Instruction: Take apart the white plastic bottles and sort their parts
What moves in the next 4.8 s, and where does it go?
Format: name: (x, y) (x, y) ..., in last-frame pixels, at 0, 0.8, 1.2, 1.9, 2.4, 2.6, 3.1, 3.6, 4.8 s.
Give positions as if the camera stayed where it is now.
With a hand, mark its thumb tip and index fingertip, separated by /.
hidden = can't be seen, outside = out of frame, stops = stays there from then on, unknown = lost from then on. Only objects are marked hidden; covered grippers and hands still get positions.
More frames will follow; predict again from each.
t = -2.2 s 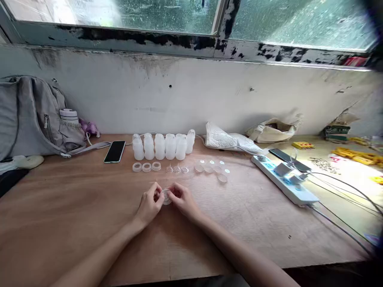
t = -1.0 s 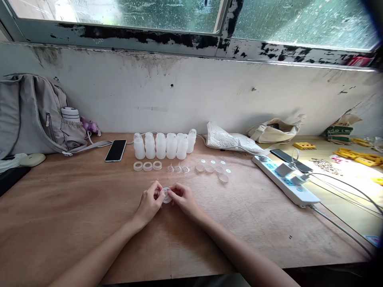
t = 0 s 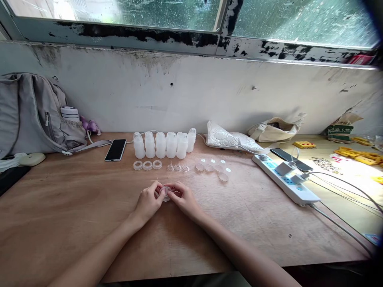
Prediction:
white plastic baby bottle body: (180, 140) (180, 140) (180, 140) (180, 140) (180, 140) (180, 140) (180, 140) (180, 140) (181, 117)
white screw collar ring: (166, 195) (167, 193) (167, 191) (161, 194) (165, 190) (166, 189) (161, 193) (158, 187) (156, 185)
clear silicone nipple: (166, 191) (167, 191) (167, 190) (163, 197) (168, 195) (169, 195) (164, 192) (159, 187) (156, 185)
left hand: (165, 190)/(165, 191) (165, 195)/(166, 190) (165, 191)/(165, 189) (162, 193)/(167, 192) (162, 192)/(167, 184) (161, 187)/(168, 182) (166, 195)/(167, 188) (160, 191)/(164, 184) (160, 187)/(161, 180)
right hand: (168, 192)/(164, 187) (170, 195)/(168, 193) (169, 191)/(166, 191) (169, 189)/(168, 189) (172, 185)/(174, 186) (173, 184)/(175, 187) (169, 189)/(171, 191) (184, 124)/(181, 122) (188, 113)/(192, 103)

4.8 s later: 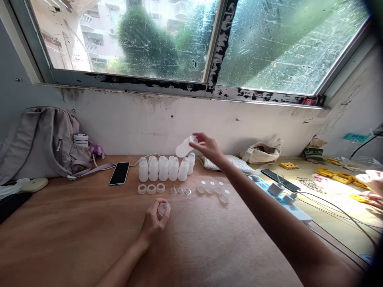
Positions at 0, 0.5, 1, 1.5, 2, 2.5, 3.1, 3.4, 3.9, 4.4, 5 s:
white plastic baby bottle body: (186, 147) (186, 202) (182, 201) (183, 205) (183, 207) (182, 204) (184, 207) (184, 210) (183, 208) (185, 213) (183, 209)
white screw collar ring: (164, 209) (167, 204) (167, 201) (166, 201) (169, 204) (168, 202) (168, 207) (170, 209) (168, 209) (171, 215) (169, 211)
clear silicone nipple: (164, 210) (167, 206) (161, 202) (161, 201) (163, 202) (163, 201) (162, 207) (163, 209) (162, 210) (165, 215) (163, 211)
left hand: (168, 211)/(168, 204) (169, 208)/(167, 201) (164, 201)/(163, 199) (163, 200)/(163, 198) (166, 203)/(166, 198) (165, 202)/(164, 194) (172, 211)/(169, 201) (173, 216)/(169, 203) (171, 215)/(168, 204) (174, 223)/(172, 209) (172, 219)/(168, 206)
right hand: (190, 143)/(192, 136) (189, 196)/(188, 190) (185, 211)/(183, 195) (187, 213)/(182, 200) (187, 204)/(184, 205) (186, 207)/(184, 200) (189, 212)/(186, 201) (190, 199)/(185, 209) (189, 217)/(186, 203) (191, 202)/(183, 206) (192, 199)/(187, 205)

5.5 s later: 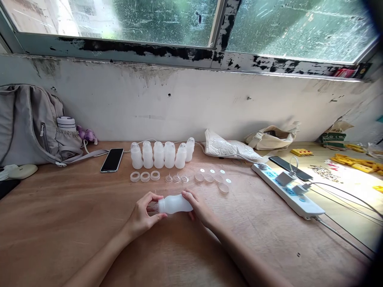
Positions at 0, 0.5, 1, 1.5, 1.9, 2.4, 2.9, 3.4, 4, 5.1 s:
white plastic baby bottle body: (177, 204) (181, 206) (176, 207) (175, 195) (164, 201) (159, 201) (154, 202) (156, 206) stops
white screw collar ring: (162, 206) (163, 210) (163, 211) (161, 191) (155, 184) (152, 182) (156, 183) (163, 187) (172, 194) (174, 198)
clear silicone nipple: (155, 207) (156, 212) (156, 215) (154, 190) (152, 178) (149, 176) (157, 175) (166, 180) (178, 190) (181, 196)
clear plastic bottle cap: (224, 187) (224, 187) (224, 187) (224, 187) (224, 187) (221, 182) (219, 179) (185, 185) (186, 187) (183, 197)
left hand: (166, 215)/(164, 200) (169, 216)/(164, 206) (169, 217)/(163, 209) (165, 203)/(158, 188) (159, 195)/(163, 191) (150, 190)/(159, 188) (152, 192)/(160, 191) (159, 195)/(162, 195) (162, 200)/(162, 194) (162, 201)/(161, 197)
right hand: (183, 192)/(183, 202) (188, 199)/(186, 200) (184, 192)/(188, 202) (185, 191)/(182, 194) (170, 211)/(170, 200) (209, 178)/(209, 174) (210, 178)/(212, 175) (189, 187)/(189, 180) (192, 188)/(191, 179) (187, 187)/(188, 197)

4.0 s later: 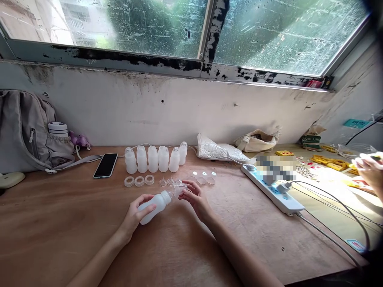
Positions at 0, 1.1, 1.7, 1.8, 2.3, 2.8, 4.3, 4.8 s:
white plastic baby bottle body: (153, 207) (152, 208) (153, 212) (153, 213) (156, 223) (158, 227) (155, 204) (177, 150)
white screw collar ring: (166, 197) (168, 201) (169, 208) (169, 210) (172, 219) (176, 222) (172, 199) (194, 149)
clear silicone nipple: (171, 193) (174, 198) (175, 207) (175, 208) (178, 218) (181, 220) (177, 198) (201, 149)
clear plastic bottle cap: (178, 190) (176, 199) (175, 207) (176, 209) (178, 218) (181, 221) (178, 198) (202, 149)
left hand: (156, 203)/(155, 198) (156, 204)/(155, 201) (157, 207)/(157, 206) (158, 208)/(158, 207) (153, 209)/(155, 218) (154, 214)/(158, 225) (152, 202)/(148, 196) (150, 196)/(153, 193)
right hand: (184, 191)/(183, 182) (180, 190)/(181, 200) (176, 199)/(175, 206) (175, 199)/(175, 207) (176, 204)/(177, 216) (179, 207)/(180, 220) (180, 193)/(178, 190) (205, 148)/(204, 145)

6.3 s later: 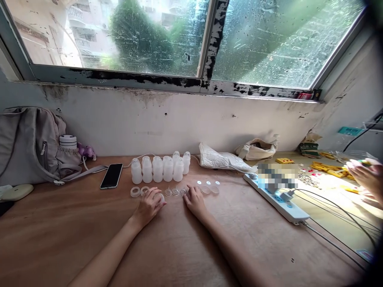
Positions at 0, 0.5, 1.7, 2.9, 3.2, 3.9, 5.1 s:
white screw collar ring: (159, 198) (162, 206) (172, 206) (172, 207) (171, 212) (170, 208) (168, 203)
clear silicone nipple: (184, 191) (182, 196) (176, 206) (173, 203) (173, 208) (171, 205) (170, 202)
left hand: (164, 203)/(163, 203) (160, 195)/(166, 202) (175, 208)/(174, 200) (172, 204)/(173, 201) (171, 208)/(170, 210) (171, 204)/(170, 203) (168, 200)/(168, 198)
right hand: (186, 192)/(184, 186) (181, 199)/(178, 194) (178, 211)/(173, 202) (175, 203)/(173, 201) (173, 206)/(173, 209) (173, 206)/(170, 200) (174, 203)/(172, 202)

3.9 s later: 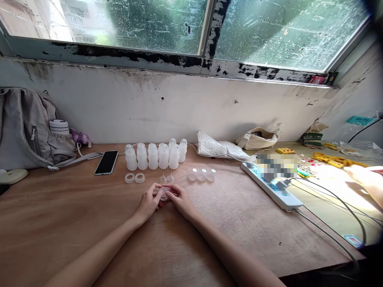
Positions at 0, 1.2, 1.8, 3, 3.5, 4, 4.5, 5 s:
left hand: (164, 190)/(164, 189) (161, 186)/(162, 185) (164, 189)/(165, 189) (166, 191)/(166, 191) (165, 193)/(163, 197) (165, 191)/(163, 194) (166, 193)/(165, 191) (164, 192)/(164, 189)
right hand: (165, 192)/(163, 187) (167, 189)/(165, 188) (166, 190)/(163, 186) (168, 189)/(165, 189) (167, 191)/(169, 196) (166, 191)/(164, 193) (168, 193)/(166, 190) (168, 194)/(169, 192)

